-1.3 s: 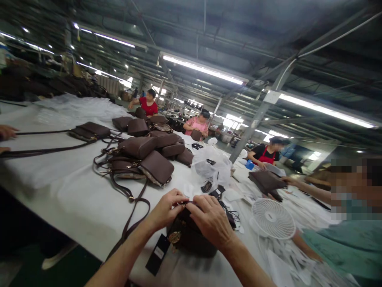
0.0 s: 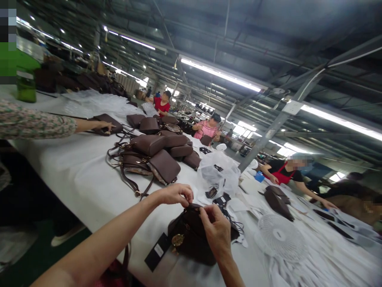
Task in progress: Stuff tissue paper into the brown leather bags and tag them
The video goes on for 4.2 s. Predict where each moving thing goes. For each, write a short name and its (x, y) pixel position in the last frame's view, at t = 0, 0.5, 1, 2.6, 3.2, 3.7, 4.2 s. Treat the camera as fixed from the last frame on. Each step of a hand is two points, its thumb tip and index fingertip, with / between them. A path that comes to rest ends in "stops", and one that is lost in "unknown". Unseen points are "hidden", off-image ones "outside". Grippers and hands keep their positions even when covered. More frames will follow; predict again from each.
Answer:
brown leather crossbody bag: (197, 235) (202, 236) (204, 240) outside hidden hidden outside
brown leather crossbody bag: (164, 167) (164, 167) (164, 167) (164, 167) (164, 167) (172, 171) (206, 230)
left hand: (185, 206)/(189, 206) (194, 213)/(197, 215) (200, 215)/(203, 215) unknown
right hand: (201, 208)/(203, 215) (207, 213)/(208, 219) (206, 215)/(206, 222) outside unknown

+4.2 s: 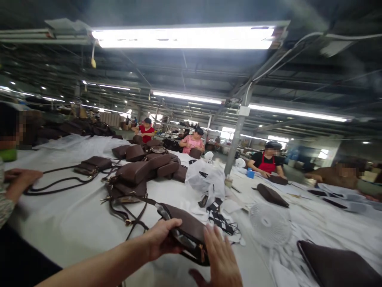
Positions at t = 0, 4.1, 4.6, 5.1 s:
brown leather crossbody bag: (186, 231) (188, 222) (188, 222) (188, 239)

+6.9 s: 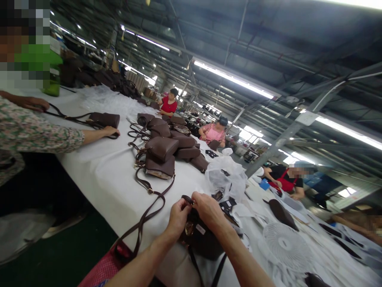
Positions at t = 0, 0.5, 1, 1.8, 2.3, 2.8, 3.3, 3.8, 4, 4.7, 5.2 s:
brown leather crossbody bag: (205, 234) (202, 235) (201, 234) (202, 233) (203, 230) (199, 230) (196, 230) (199, 233) (200, 232) (191, 222) (189, 221)
black hang tag: hidden hidden hidden hidden hidden (194, 199) (191, 192) (189, 195) (195, 193) (155, 207) (169, 244)
left hand: (192, 207)/(191, 209) (187, 198)/(187, 201) (191, 197)/(189, 199) (189, 204)/(189, 204) (189, 198)/(186, 200) (185, 197)/(188, 192) (181, 191)/(182, 189) (181, 191)/(185, 187) (180, 192)/(185, 186) (157, 200)/(157, 197) (174, 204)/(168, 216)
right hand: (197, 204)/(194, 202) (191, 200)/(189, 206) (193, 199)/(191, 204) (197, 197)/(193, 200) (211, 232)/(192, 222) (200, 204)/(196, 206) (191, 190)/(191, 198) (191, 195)/(190, 199) (194, 193)/(194, 200) (201, 213)/(205, 203) (205, 224)/(207, 221)

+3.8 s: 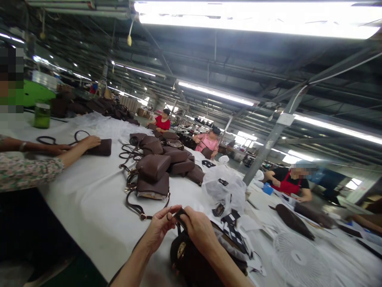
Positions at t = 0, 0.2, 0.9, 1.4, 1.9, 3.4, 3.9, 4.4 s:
brown leather crossbody bag: (200, 261) (201, 261) (193, 250) (193, 252) (198, 267) (205, 260) (225, 245) (224, 258)
black hang tag: (181, 216) (186, 213) (145, 237) (160, 284) (160, 284) hidden (178, 251) hidden
left hand: (172, 213)/(177, 207) (171, 214)/(177, 206) (147, 227)/(148, 223) (165, 230)/(161, 246) (193, 227)/(194, 212) (209, 154)/(211, 151) (204, 131)/(203, 136) (235, 152)/(232, 158)
right hand: (184, 215)/(183, 220) (186, 213)/(187, 221) (198, 236)/(201, 222) (203, 249)/(205, 245) (203, 256)/(206, 249) (287, 262)/(276, 241) unknown

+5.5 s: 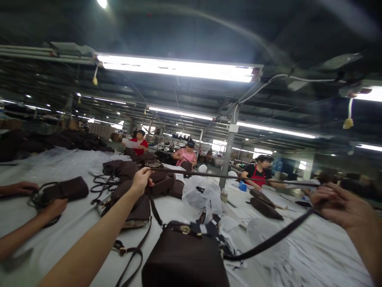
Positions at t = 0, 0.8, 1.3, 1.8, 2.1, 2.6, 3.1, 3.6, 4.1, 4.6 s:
brown leather crossbody bag: (186, 259) (185, 258) (180, 255) (176, 251) (173, 253) (173, 255) (175, 248) (171, 250) (170, 246) (169, 250)
black hang tag: hidden (151, 279) (154, 242) (142, 272) (142, 272) (143, 273) (146, 265) hidden hidden hidden
left hand: (153, 170)/(152, 171) (179, 179)/(177, 187) (179, 178)/(182, 183) (175, 198)/(174, 196) (174, 201)/(175, 204) (167, 195)/(170, 200) (149, 185)/(153, 190) (175, 186)/(174, 192) (161, 193)/(155, 199) (152, 184)/(149, 193)
right hand: (328, 185)/(343, 199) (291, 198)/(295, 198) (245, 198)/(242, 196) (191, 188)/(194, 192) (195, 191)/(198, 196) (202, 188)/(209, 195) (199, 208)/(207, 217) (183, 201)/(194, 212) (196, 203)/(200, 209) (190, 212)/(190, 218)

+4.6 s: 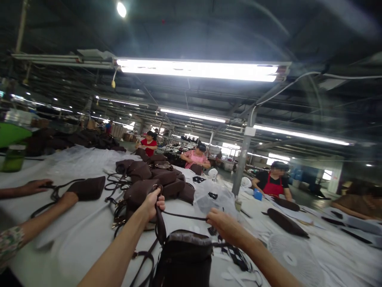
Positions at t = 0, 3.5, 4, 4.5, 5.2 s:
brown leather crossbody bag: (185, 260) (194, 245) (195, 258) (187, 272) (184, 273)
white tissue paper strip: hidden (196, 228) (198, 247) (210, 244) (201, 241)
left hand: (167, 186)/(163, 195) (196, 235)/(199, 220) (196, 227)/(195, 238) (199, 231)/(200, 242) (196, 237)/(203, 231)
right hand: (207, 220)/(207, 226) (199, 226)/(190, 227) (194, 247)/(196, 248) (208, 245)/(204, 244) (202, 236)/(202, 249)

